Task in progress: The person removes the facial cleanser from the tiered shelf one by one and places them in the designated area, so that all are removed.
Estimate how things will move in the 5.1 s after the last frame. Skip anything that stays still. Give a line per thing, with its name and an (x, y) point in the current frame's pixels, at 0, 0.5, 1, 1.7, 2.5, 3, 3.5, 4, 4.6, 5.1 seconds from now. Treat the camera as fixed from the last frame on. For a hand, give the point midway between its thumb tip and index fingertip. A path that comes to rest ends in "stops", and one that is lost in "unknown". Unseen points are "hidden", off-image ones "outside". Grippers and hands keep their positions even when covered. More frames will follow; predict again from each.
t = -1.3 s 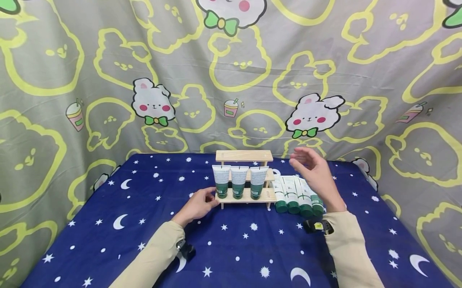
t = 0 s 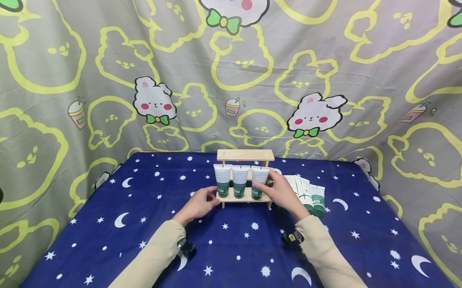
white and green cleanser tube: (258, 182) (265, 178) (292, 166) (330, 163) (337, 185) (331, 196) (331, 199) stops
right hand: (257, 183) (264, 177) (291, 161) (334, 154) (346, 174) (338, 185) (338, 190) (337, 193) (338, 177) (324, 157)

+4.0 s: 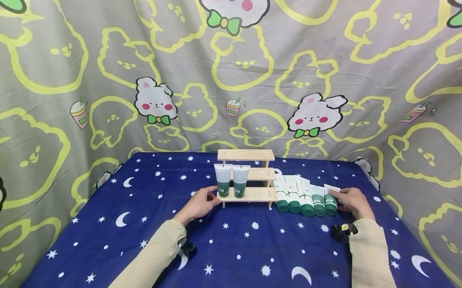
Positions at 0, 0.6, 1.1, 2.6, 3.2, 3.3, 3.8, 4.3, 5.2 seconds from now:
white and green cleanser tube: (240, 181) (240, 181) (240, 181) (240, 181) (241, 180) (242, 178) (261, 166) (288, 156) (336, 159)
right hand: (337, 193) (338, 177) (324, 157) (245, 177) (243, 181) (245, 179) (264, 165) (297, 154) (348, 155)

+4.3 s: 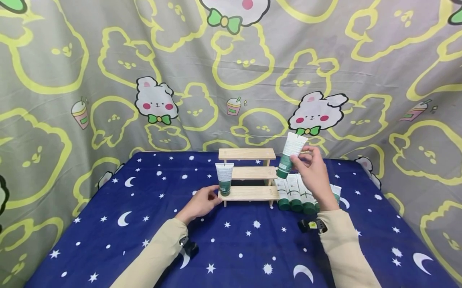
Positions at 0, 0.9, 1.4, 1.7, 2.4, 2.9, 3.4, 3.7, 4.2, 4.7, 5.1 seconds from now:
white and green cleanser tube: (289, 155) (337, 158) (349, 170) (347, 179) (345, 193) (345, 196) (344, 199) (345, 200) (349, 199) stops
right hand: (298, 153) (349, 154) (358, 166) (357, 175) (355, 187) unknown

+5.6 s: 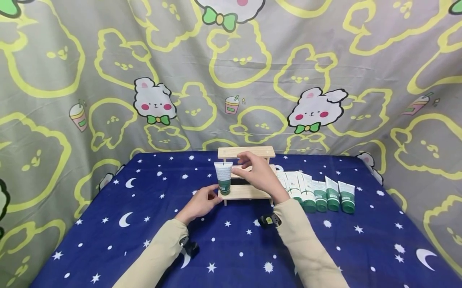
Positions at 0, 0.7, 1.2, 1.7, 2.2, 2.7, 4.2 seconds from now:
white and green cleanser tube: (224, 178) (224, 178) (232, 173) (258, 168) (289, 158) (338, 153) (363, 198)
right hand: (234, 164) (228, 175) (236, 169) (262, 163) (302, 148) (352, 144) (376, 192)

